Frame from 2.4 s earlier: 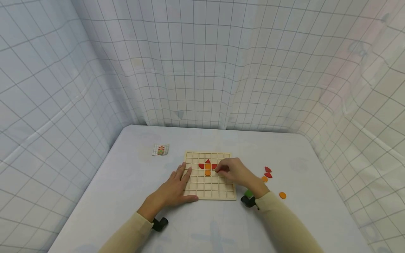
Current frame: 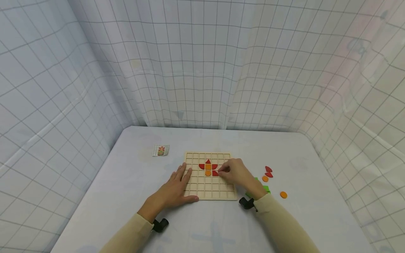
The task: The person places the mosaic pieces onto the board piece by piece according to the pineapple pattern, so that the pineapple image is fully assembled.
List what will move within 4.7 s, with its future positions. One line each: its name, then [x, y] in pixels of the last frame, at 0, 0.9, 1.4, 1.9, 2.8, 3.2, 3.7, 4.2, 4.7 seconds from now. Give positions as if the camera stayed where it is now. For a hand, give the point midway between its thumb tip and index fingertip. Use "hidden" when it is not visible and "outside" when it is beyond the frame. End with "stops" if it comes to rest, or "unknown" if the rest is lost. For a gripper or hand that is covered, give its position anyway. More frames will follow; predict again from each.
red quarter-circle tile: [268, 169] [268, 169] [268, 169] [267, 169] [258, 165] [243, 165] [221, 167] [203, 169] [201, 172]
right hand: [212, 173] [250, 165] [259, 168] [258, 169] [250, 165] [236, 164] [214, 165] [197, 167] [193, 169]

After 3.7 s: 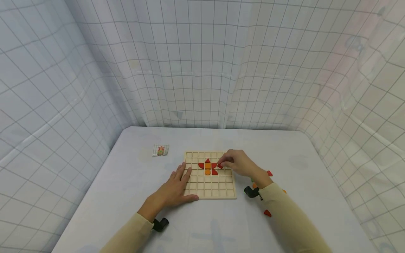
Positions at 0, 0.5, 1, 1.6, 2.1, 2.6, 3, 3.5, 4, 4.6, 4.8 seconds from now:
red quarter-circle tile: [220, 166] [203, 168] [200, 171] stops
right hand: [213, 165] [197, 167] [193, 169] [194, 171] [194, 171] [201, 169] [214, 170] [235, 176] [246, 179] stops

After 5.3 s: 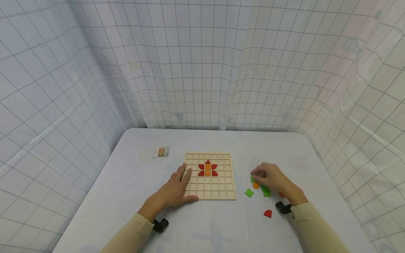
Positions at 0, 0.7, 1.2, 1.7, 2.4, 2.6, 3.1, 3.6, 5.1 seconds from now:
green square tile: [254, 179] [253, 178] [252, 177] [251, 176] [247, 176] [245, 175] [236, 176] [226, 178] [208, 179]
right hand: [245, 177] [243, 178] [244, 178] [245, 178] [241, 177] [239, 177] [231, 178] [220, 180] [202, 182]

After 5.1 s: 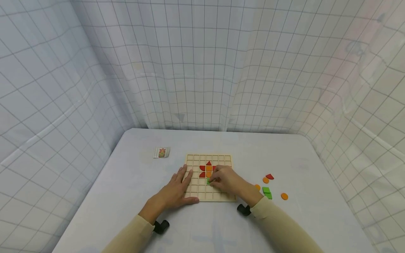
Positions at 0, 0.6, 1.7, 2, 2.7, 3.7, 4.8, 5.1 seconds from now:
orange round tile: [257, 188] [257, 188] hidden hidden [257, 187] [256, 185] [241, 182] [233, 183]
right hand: [203, 184] [202, 184] [234, 180] [243, 184] [250, 188] [248, 187] [234, 183] [226, 184]

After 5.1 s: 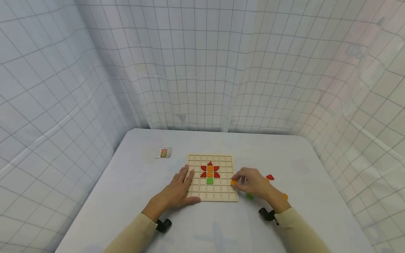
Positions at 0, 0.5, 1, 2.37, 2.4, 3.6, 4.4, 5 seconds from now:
orange round tile: [234, 183] [224, 182] [219, 182] stops
right hand: [226, 184] [216, 183] [212, 183] [215, 181] [216, 181] [257, 178] [258, 183] [257, 182]

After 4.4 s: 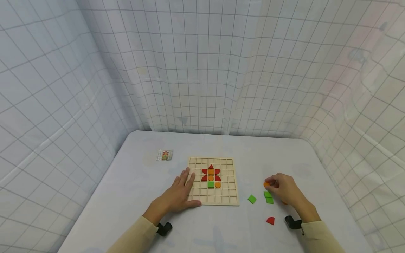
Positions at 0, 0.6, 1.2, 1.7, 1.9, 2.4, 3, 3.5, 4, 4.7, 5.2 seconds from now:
orange round tile: [266, 185] [266, 184] [261, 183] [250, 181] [244, 182] [230, 182] [216, 182] [209, 184] [206, 185] stops
right hand: [259, 186] [258, 186] [253, 183] [243, 182] [237, 182] [222, 183] [209, 183] [201, 185] [199, 187] [199, 185] [213, 183]

